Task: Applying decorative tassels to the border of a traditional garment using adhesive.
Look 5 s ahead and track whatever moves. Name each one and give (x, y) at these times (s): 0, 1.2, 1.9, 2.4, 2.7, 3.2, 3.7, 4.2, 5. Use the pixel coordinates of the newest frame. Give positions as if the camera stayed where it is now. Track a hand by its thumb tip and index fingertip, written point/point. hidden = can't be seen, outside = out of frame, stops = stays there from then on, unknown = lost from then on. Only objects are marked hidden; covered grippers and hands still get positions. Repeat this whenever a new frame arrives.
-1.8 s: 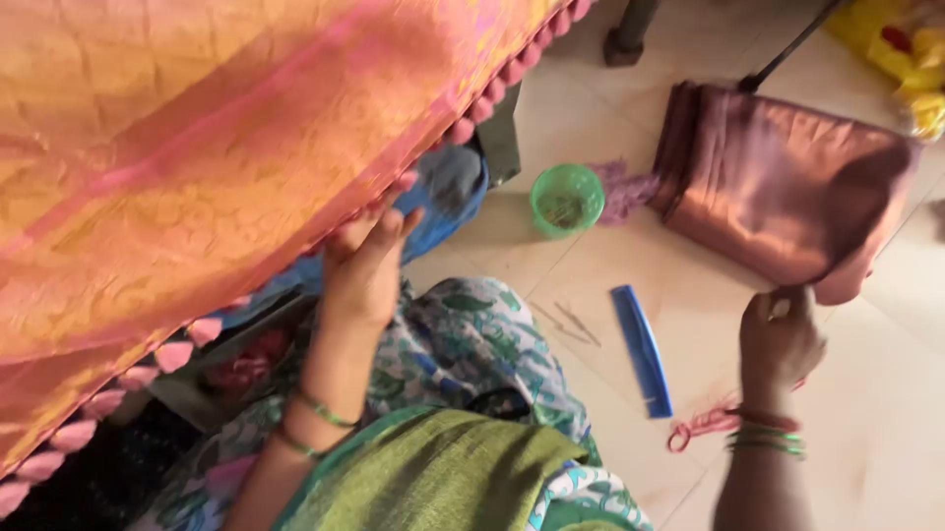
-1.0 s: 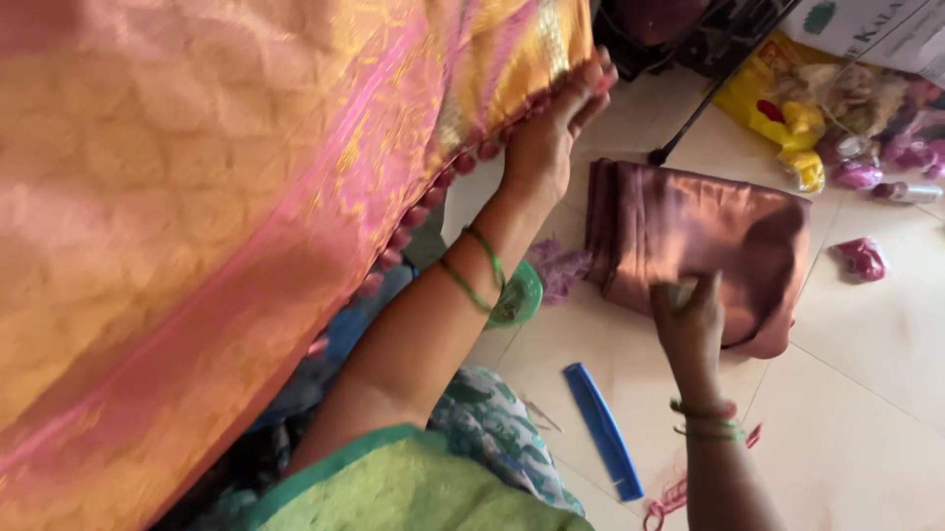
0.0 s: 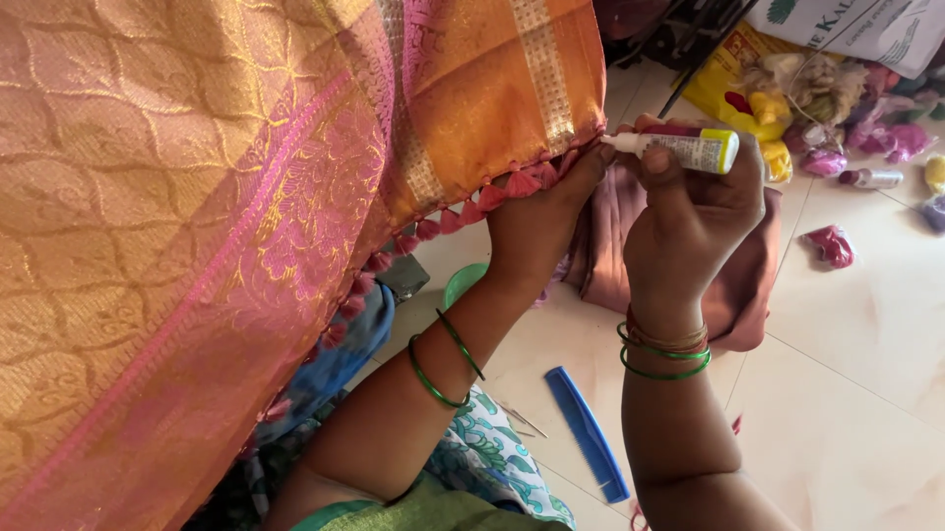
orange and pink saree with tassels: (244, 229) (239, 232) (227, 258) stops
magenta and yellow glue bottle: (679, 146) (676, 157) (703, 160) (674, 196) (660, 205) (665, 210) (495, 278) (477, 343) hidden
left hand: (606, 151)/(595, 134) (608, 158)/(595, 147) (587, 185)/(604, 181) (587, 214)/(589, 218) (582, 231)/(574, 230) (560, 231)/(549, 238) (467, 257)/(488, 252) (477, 306)/(499, 305) (512, 331)/(516, 321)
right hand: (656, 145)/(683, 140) (663, 148)/(688, 145) (712, 167)/(724, 136) (673, 198)/(695, 185) (642, 218)/(671, 188) (664, 219)/(682, 183) (544, 296)/(540, 256) (506, 346)/(513, 326) (536, 287)/(541, 284)

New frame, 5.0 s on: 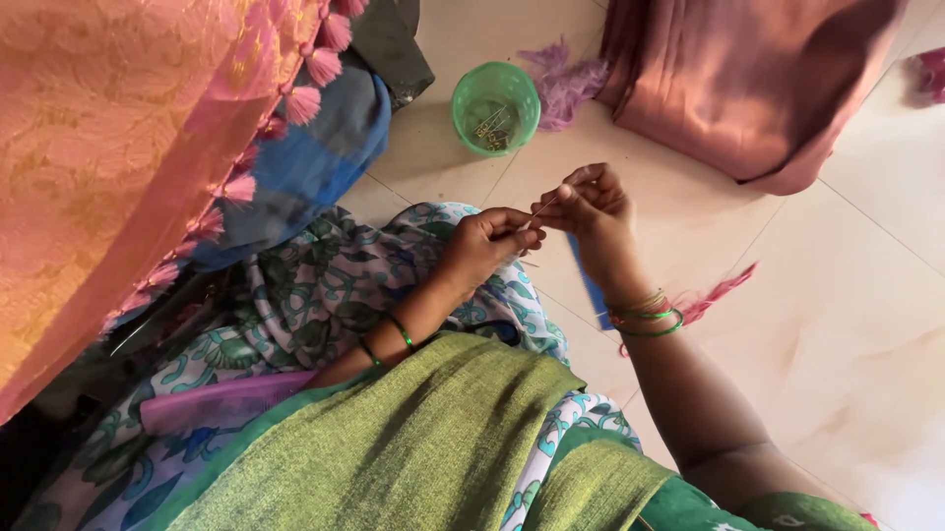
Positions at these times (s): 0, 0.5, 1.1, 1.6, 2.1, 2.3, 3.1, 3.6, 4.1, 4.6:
orange and pink saree with tassels: (118, 140) (118, 140) (118, 140) (118, 140) (118, 140) (118, 140) (118, 140) (118, 140) (61, 15) hidden
magenta and yellow glue bottle: hidden hidden (493, 272) (443, 257) (439, 256) (435, 248) (464, 237) (546, 225) (650, 211) (593, 230)
thin metal needle: (533, 220) (534, 215) (526, 228) (495, 219) (506, 236) (510, 243) (588, 247) (682, 253) stops
left hand: (532, 235)/(537, 225) (528, 239)/(535, 229) (522, 240)/(526, 245) (450, 216)/(461, 224) (446, 215)/(458, 224) (445, 209)/(454, 218) (496, 236)/(477, 237) (481, 180)/(514, 185) outside outside
right hand: (566, 187)/(572, 184) (556, 191)/(563, 187) (529, 226)/(535, 220) (516, 212)/(520, 216) (494, 286)/(492, 284) (530, 239)/(535, 241) (602, 191)/(607, 190) (534, 233)/(510, 208) (630, 205)/(641, 185) (579, 225)/(591, 207)

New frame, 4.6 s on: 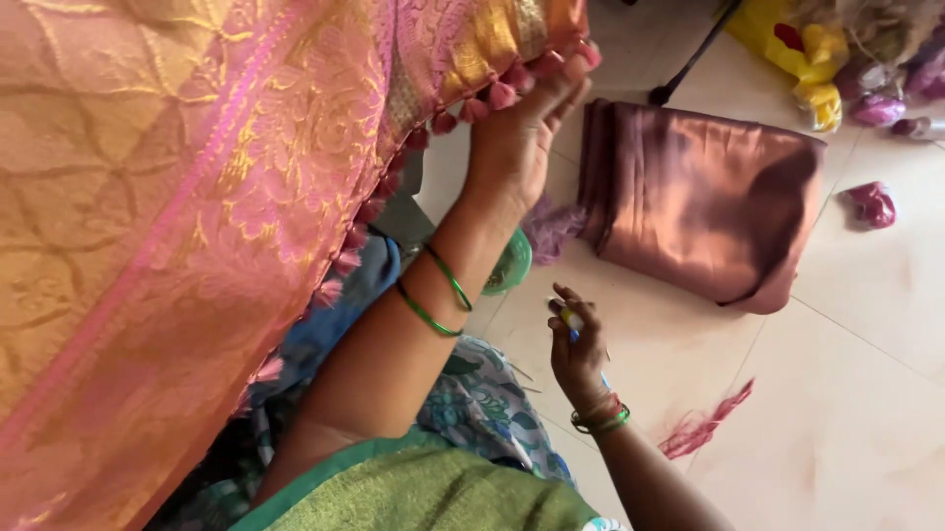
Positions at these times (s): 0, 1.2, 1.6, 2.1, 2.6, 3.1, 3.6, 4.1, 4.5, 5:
orange and pink saree with tassels: (207, 199) (215, 169) (213, 173) (214, 175) (215, 177) (216, 177) (217, 179) (218, 180) (219, 178) (200, 169)
magenta and yellow glue bottle: (569, 316) (690, 93) (689, 96) (690, 97) (685, 99) (686, 100) (691, 103) (690, 104) (725, 110) (707, 137)
left hand: (568, 66)/(560, 38) (615, 107)/(608, 77) (612, 106)/(605, 82) (615, 111)/(610, 86) (614, 112)/(609, 94) (614, 113)/(609, 92) (616, 115)/(611, 107) (613, 118)/(609, 104) (599, 126)/(578, 91) (593, 143)/(608, 154)
right hand: (556, 312)/(565, 296) (682, 94)/(703, 71) (683, 95)/(705, 73) (683, 93)/(700, 80) (676, 95)/(695, 85) (681, 95)/(698, 90) (690, 95)/(705, 92) (684, 99)/(703, 96) (759, 114)/(726, 105) (743, 133)/(702, 129)

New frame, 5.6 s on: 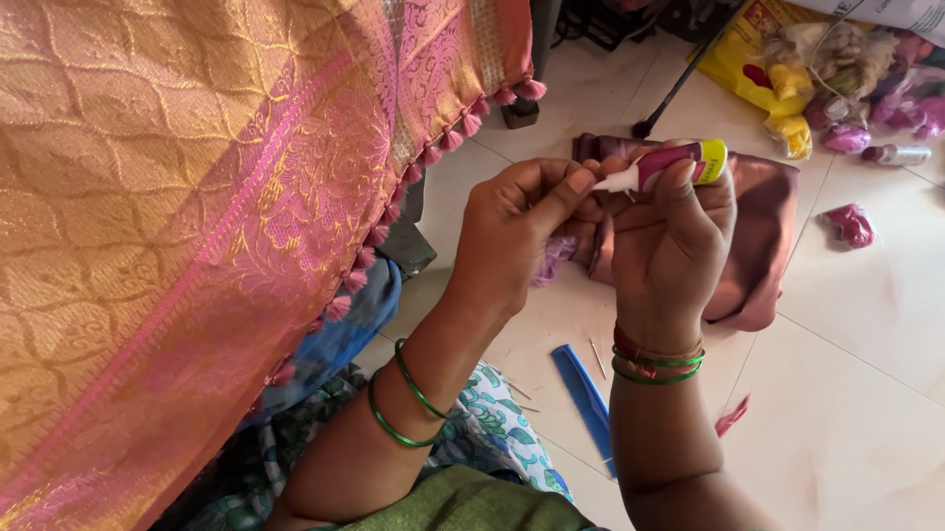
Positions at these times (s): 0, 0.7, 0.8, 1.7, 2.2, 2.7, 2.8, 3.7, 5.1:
magenta and yellow glue bottle: (667, 167) (658, 174) (659, 174) (640, 187) (662, 179) (667, 183) (667, 183) (692, 116) (647, 120)
left hand: (581, 175)/(590, 181) (550, 180)/(564, 219) (553, 176)/(552, 231) (568, 228)/(553, 221) (509, 216)/(494, 213) (509, 212)/(504, 232) (537, 211)/(507, 241) (561, 107)/(540, 73) (571, 142)/(590, 123)
right hand: (691, 163)/(668, 159) (693, 172)/(660, 164) (691, 171)/(656, 172) (663, 189)/(642, 171) (694, 180)/(668, 156) (700, 183)/(667, 182) (699, 186)/(668, 183) (719, 123)/(714, 96) (655, 117)/(663, 113)

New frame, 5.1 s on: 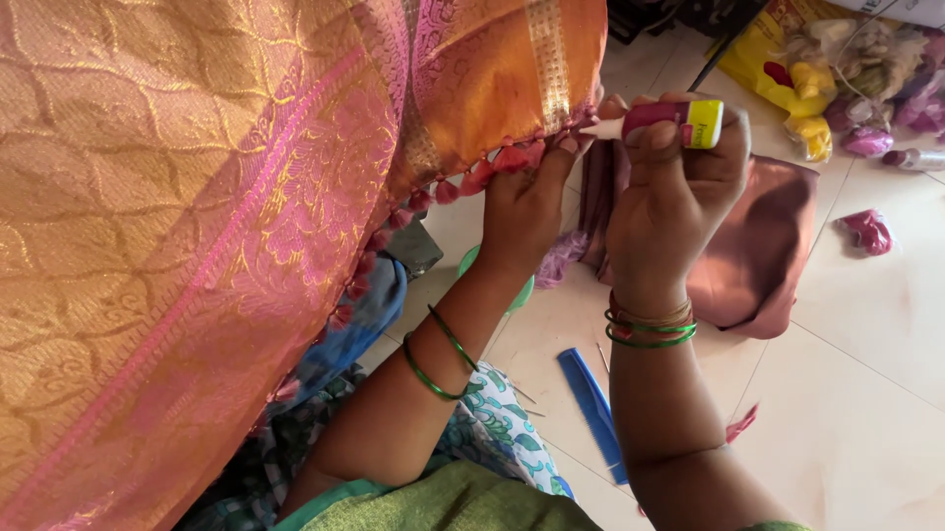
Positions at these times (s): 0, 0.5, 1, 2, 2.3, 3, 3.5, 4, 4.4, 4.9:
orange and pink saree with tassels: (239, 204) (239, 205) (237, 206) (244, 198) (251, 200) (253, 198) (258, 198) stops
magenta and yellow glue bottle: (660, 124) (652, 130) (637, 144) (712, 148) (632, 175) (619, 172) (640, 167) (632, 166) (610, 166) (654, 129)
left hand: (581, 145)/(601, 125) (574, 148)/(593, 138) (565, 159)/(580, 160) (454, 146)/(483, 116) (439, 178)/(475, 159) (454, 168)/(498, 158) (464, 162)/(516, 150) (468, 160)/(531, 144) (450, 168)/(516, 154) (456, 170)/(515, 150)
right hand: (669, 122)/(677, 117) (648, 124)/(663, 130) (622, 141)/(642, 137) (728, 148)/(735, 130) (624, 172)/(635, 157) (600, 176)/(626, 147) (665, 158)/(629, 150) (653, 158)/(632, 149) (590, 167)/(609, 147) (647, 128)/(663, 129)

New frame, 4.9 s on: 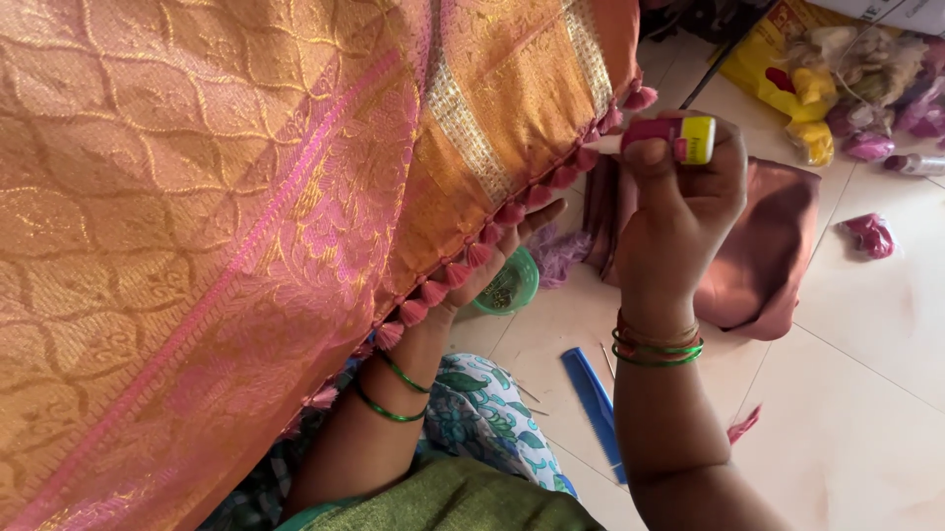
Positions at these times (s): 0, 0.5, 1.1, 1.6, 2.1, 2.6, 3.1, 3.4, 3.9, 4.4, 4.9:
magenta and yellow glue bottle: (657, 140) (654, 140) (642, 153) (630, 161) (604, 180) (586, 192) (580, 195) (552, 214) (541, 228) (548, 224) (563, 215)
left hand: (460, 178)/(518, 158) (463, 182)/(514, 159) (472, 187)/(525, 158) (472, 178)/(541, 159) (463, 188)/(518, 176) (467, 173)/(525, 173) (462, 183)/(515, 177) (445, 211)/(479, 203) (435, 211)/(471, 195) (417, 210)/(467, 202) (396, 218)/(483, 224)
right hand: (650, 139)/(666, 140) (643, 139)/(666, 137) (629, 149)/(654, 139) (613, 159)/(644, 146) (589, 179)/(618, 160) (567, 194)/(592, 178) (563, 199)/(591, 173) (532, 223)/(554, 191) (523, 240)/(546, 208) (528, 234)/(554, 204) (567, 218)/(569, 205)

